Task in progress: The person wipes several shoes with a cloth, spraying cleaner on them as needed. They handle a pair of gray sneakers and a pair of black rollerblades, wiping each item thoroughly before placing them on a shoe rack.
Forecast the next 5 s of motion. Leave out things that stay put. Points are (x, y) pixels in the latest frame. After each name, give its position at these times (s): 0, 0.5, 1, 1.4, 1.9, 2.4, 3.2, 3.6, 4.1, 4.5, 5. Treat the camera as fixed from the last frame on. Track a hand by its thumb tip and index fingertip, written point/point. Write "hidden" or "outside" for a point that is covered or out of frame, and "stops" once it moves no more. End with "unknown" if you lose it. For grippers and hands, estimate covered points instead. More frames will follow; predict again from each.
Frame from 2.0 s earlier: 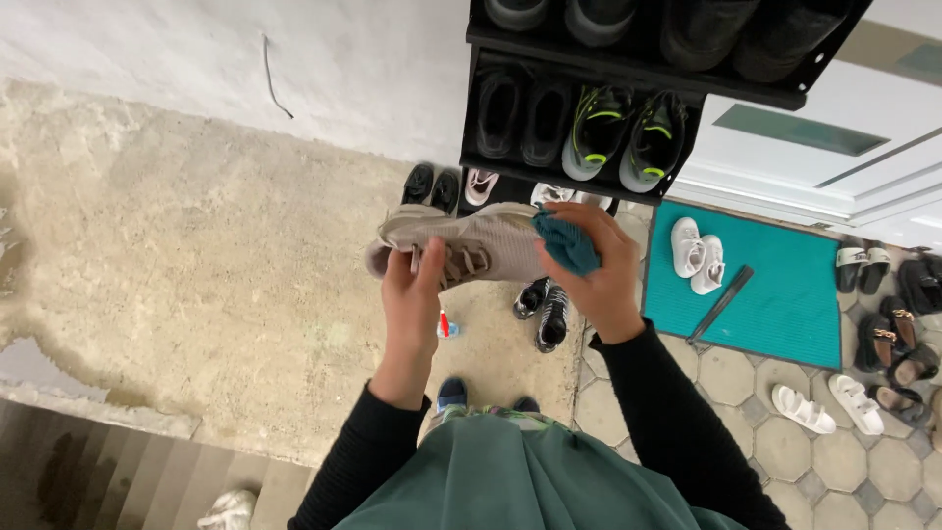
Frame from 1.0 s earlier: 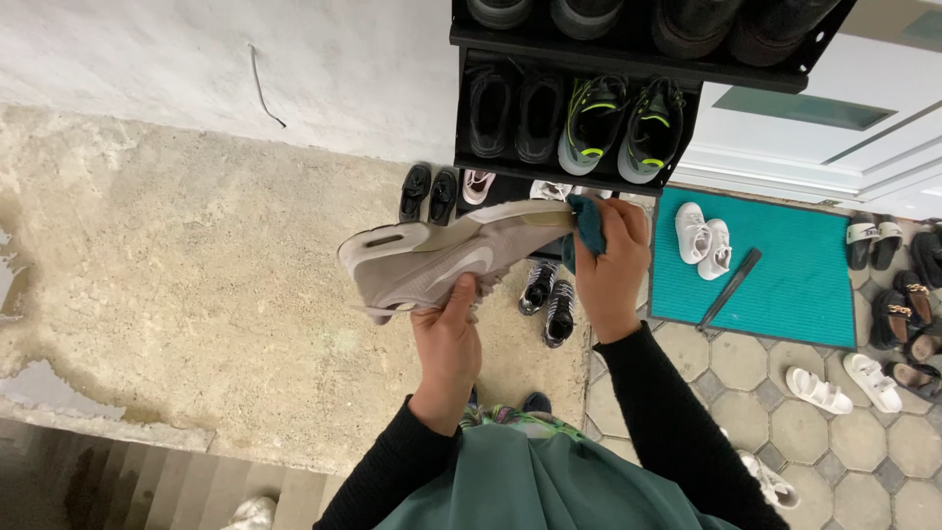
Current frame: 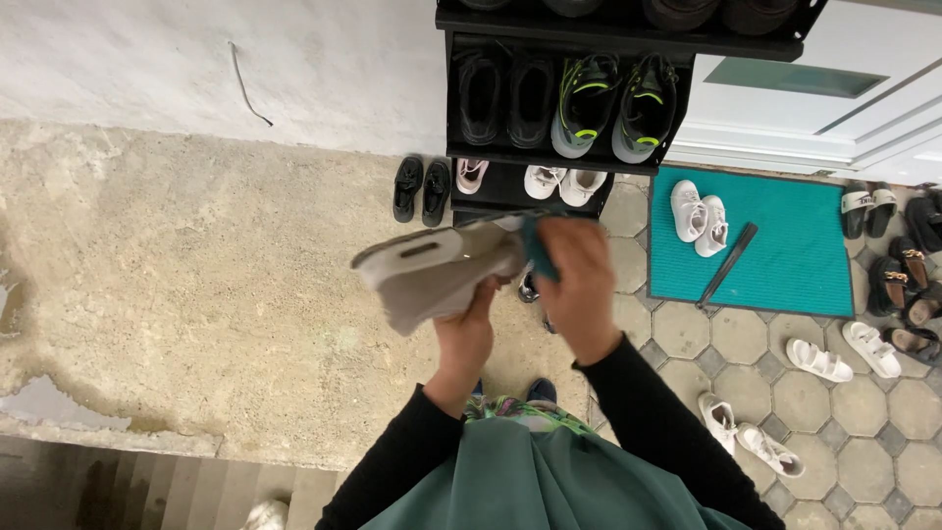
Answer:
gray sneaker: (446, 269) (452, 256) (466, 255) (512, 283) (486, 251) (489, 264) (480, 250) (463, 223) (463, 238) (472, 243) (433, 215)
teal cloth: (537, 247) (529, 260) (486, 233) (566, 237) (525, 275) (537, 232) (516, 262) (499, 290) (494, 297) (527, 238) (476, 289)
left hand: (487, 274)/(495, 278) (494, 283)/(478, 260) (513, 293)/(516, 289) (497, 307)/(500, 309) (473, 243)/(481, 246) (509, 271)/(501, 278) (492, 288)/(490, 283) (495, 289)/(490, 279) (488, 288)/(486, 288) (482, 302)/(477, 294) (438, 270)/(426, 291)
right hand: (541, 252)/(537, 227) (539, 266)/(531, 244) (490, 234)/(478, 217) (523, 266)/(557, 203) (509, 297)/(507, 258) (536, 238)/(532, 222) (526, 264)/(507, 239) (511, 303)/(490, 262) (494, 302)/(468, 281) (529, 243)/(511, 214) (459, 316)/(464, 262)

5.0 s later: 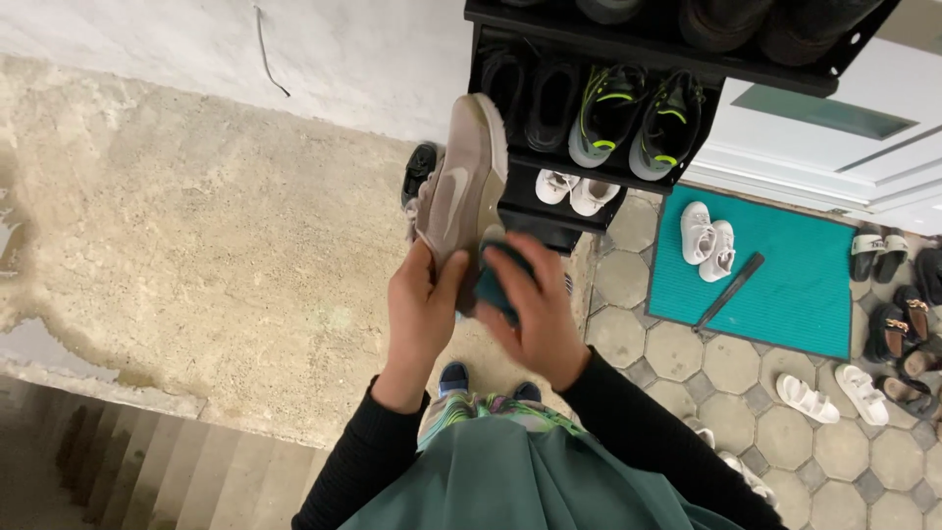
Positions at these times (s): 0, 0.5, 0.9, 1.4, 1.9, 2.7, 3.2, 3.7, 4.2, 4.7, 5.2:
gray sneaker: (462, 199) (482, 260) (475, 248) (468, 265) (467, 257) (462, 226) (456, 277) (483, 263) (514, 209) (528, 187) hidden
teal cloth: (499, 280) (514, 189) (484, 256) (494, 215) (486, 202) (497, 269) (508, 302) (517, 309) (538, 249) (536, 235) (535, 221)
left hand: (461, 256)/(445, 275) (463, 283)/(443, 312) (447, 285)/(425, 314) (440, 286)/(425, 311) (437, 264)/(440, 288) (437, 270)/(450, 262) (425, 304)/(438, 302) (500, 302)/(495, 286) (508, 293)/(498, 273) (500, 341)/(493, 331) (499, 361)/(494, 352)
right hand: (478, 305)/(489, 251) (519, 196)/(518, 183) (482, 274)/(480, 261) (501, 216)/(494, 209) (485, 210)/(481, 195) (471, 314)/(453, 303) (491, 279)/(489, 261) (506, 317)/(514, 268) (515, 250)/(521, 235) (540, 205)/(537, 197) (529, 218)/(533, 202)

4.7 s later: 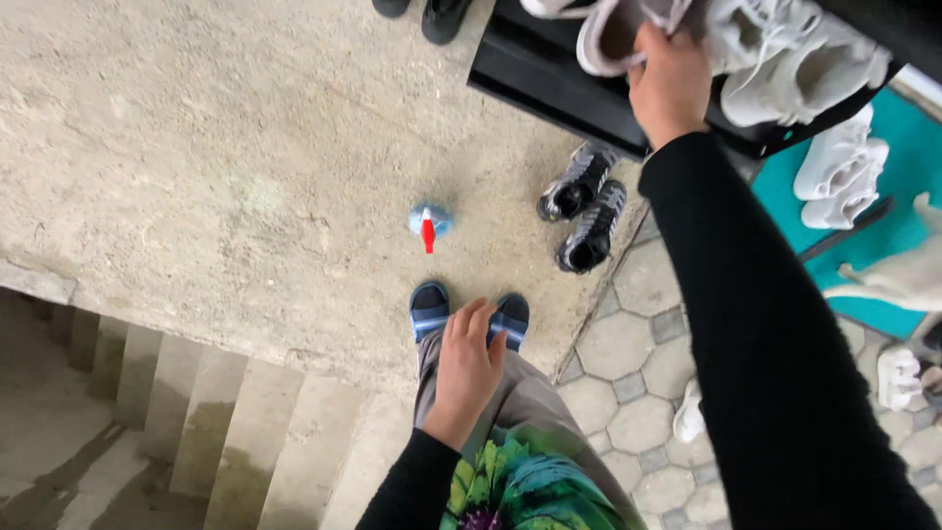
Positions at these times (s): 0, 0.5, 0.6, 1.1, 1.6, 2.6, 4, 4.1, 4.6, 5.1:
gray sneaker: (633, 22) hidden hidden hidden hidden hidden hidden hidden (568, 62) (568, 62)
teal cloth: (622, 154) (632, 125) (598, 229) (530, 268) (487, 301) (496, 290) (492, 280) (487, 291) (475, 378) (478, 503)
black sneaker with white stripes: (577, 183) (577, 183) (577, 183) (560, 196) (496, 224) (476, 223) (465, 207) (460, 205) (445, 221) (383, 310)
blue spray bottle with red trigger: (428, 224) (428, 224) (428, 224) (428, 224) (431, 202) (421, 253) (391, 206) (391, 206) (391, 206) hidden
left hand: (502, 330)/(495, 307) (492, 342)/(487, 323) (495, 340)/(492, 321) (457, 325)/(439, 316) (440, 240)/(430, 216) (452, 273)/(447, 269) (433, 264)/(418, 244) (484, 263)/(424, 233) (438, 263)/(401, 204) (389, 422)/(322, 283)
right hand: (639, 67)/(643, 52) (621, 115)/(645, 82) (589, 210)/(603, 197) (526, 238)/(545, 224) (501, 275)/(501, 278) (490, 282)/(496, 280) (484, 272)/(489, 272) (482, 281)/(487, 281) (461, 372)/(452, 355) (454, 460)/(517, 404)

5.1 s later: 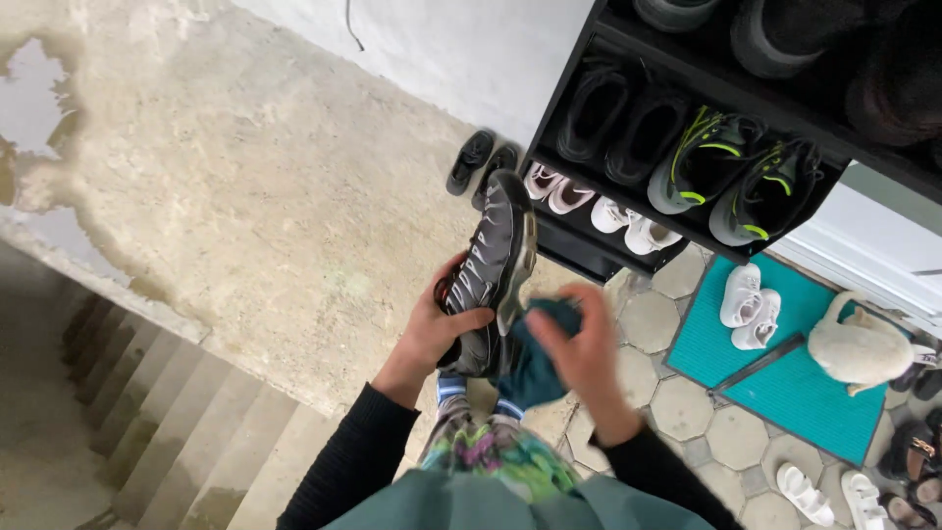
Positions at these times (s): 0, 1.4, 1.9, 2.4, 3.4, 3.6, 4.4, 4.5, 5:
teal cloth: (539, 353) (530, 232) (554, 166) (520, 279) (475, 315) (503, 260) (514, 279) (506, 266) (541, 325)
black sneaker with white stripes: (490, 272) (497, 292) (512, 301) (501, 293) (478, 248) (493, 269) (473, 242) (464, 236) (453, 229)
left hand: (493, 315)/(464, 255) (498, 342)/(468, 279) (500, 363)/(480, 298) (492, 348)/(481, 286) (481, 308)/(442, 252) (502, 326)/(467, 264) (485, 289)/(447, 238) (475, 277)/(433, 230) (456, 245)/(431, 219)
right hand: (529, 319)/(560, 294) (533, 255)/(530, 212) (560, 172)/(553, 150) (538, 286)/(518, 268) (493, 314)/(465, 300) (525, 265)/(491, 250) (517, 274)/(502, 253) (513, 271)/(495, 252) (505, 323)/(541, 271)

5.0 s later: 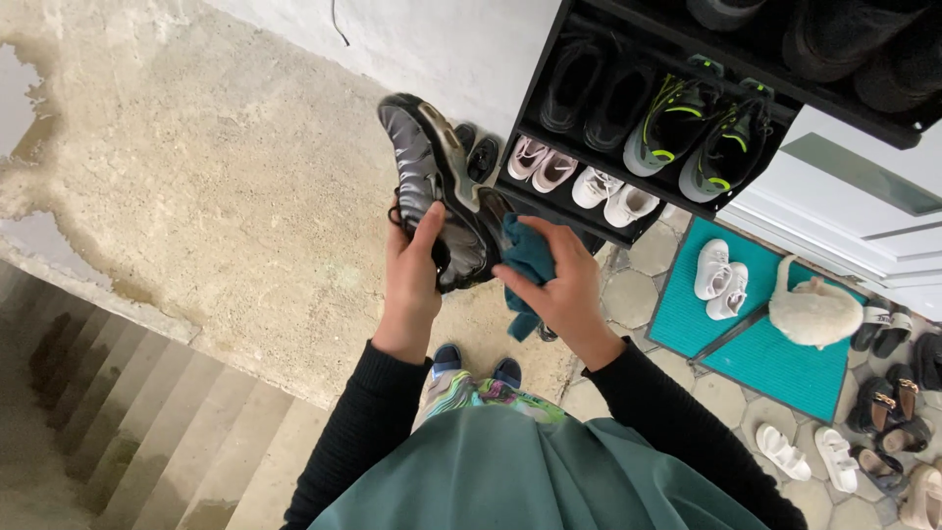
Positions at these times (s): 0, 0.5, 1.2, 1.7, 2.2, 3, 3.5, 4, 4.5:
teal cloth: (525, 269) (513, 281) (510, 254) (518, 261) (494, 232) (521, 240) (486, 225) (504, 185) (512, 239)
black sneaker with white stripes: (442, 191) (457, 223) (463, 240) (447, 237) (455, 245) (477, 224) (475, 229) (484, 248) (483, 245)
left hand: (445, 204)/(420, 187) (459, 226)/(453, 231) (460, 238)/(458, 253) (453, 243)/(454, 264) (442, 228)/(450, 251) (475, 226)/(460, 222) (448, 216)/(457, 210) (450, 223)/(459, 220) (441, 225)/(451, 223)
right hand: (493, 271)/(522, 220) (503, 270)/(513, 231) (518, 239)/(485, 215) (485, 241)/(487, 231) (486, 266)/(485, 256) (500, 254)/(495, 238) (488, 267)/(470, 243) (500, 209)/(495, 188) (505, 215)/(503, 200)

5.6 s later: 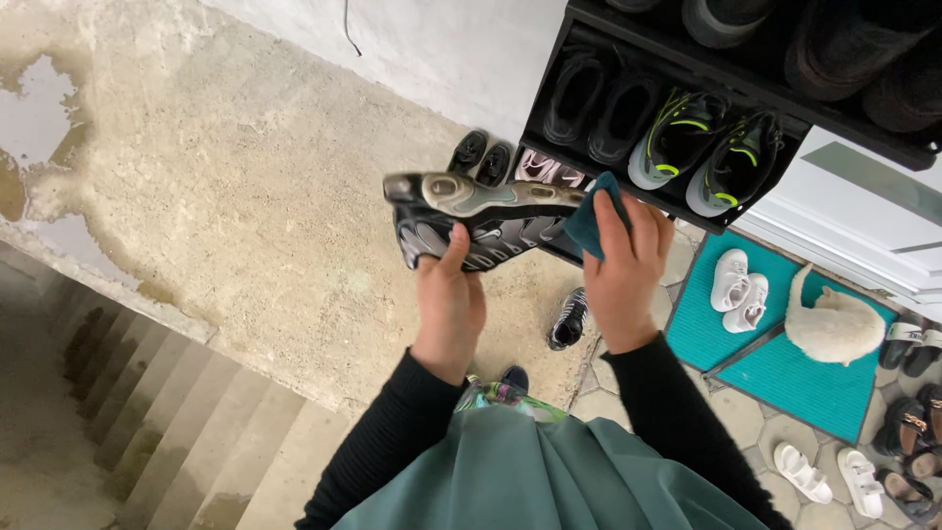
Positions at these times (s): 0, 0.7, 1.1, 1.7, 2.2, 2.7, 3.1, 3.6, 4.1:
teal cloth: (595, 216) (576, 206) (507, 231) (597, 225) (513, 254) (516, 269) (577, 165) (563, 278) (560, 250)
black sneaker with white stripes: (486, 219) (481, 231) (480, 236) (502, 224) (494, 229) (508, 229) (521, 239) (492, 215) (529, 207)
left hand: (460, 223)/(453, 214) (438, 237)/(456, 236) (451, 236)/(464, 234) (483, 230)/(472, 234) (472, 234)/(474, 242) (470, 233)/(486, 240) (490, 241)/(506, 245) (458, 222)/(480, 222) (521, 288)/(479, 265)
right hand: (590, 221)/(598, 194) (573, 232)/(592, 179) (528, 232)/(510, 207) (584, 208)/(613, 180) (518, 266)/(496, 245) (524, 313)/(511, 253) (585, 173)/(576, 135) (552, 270)/(573, 232) (545, 196)/(566, 180)

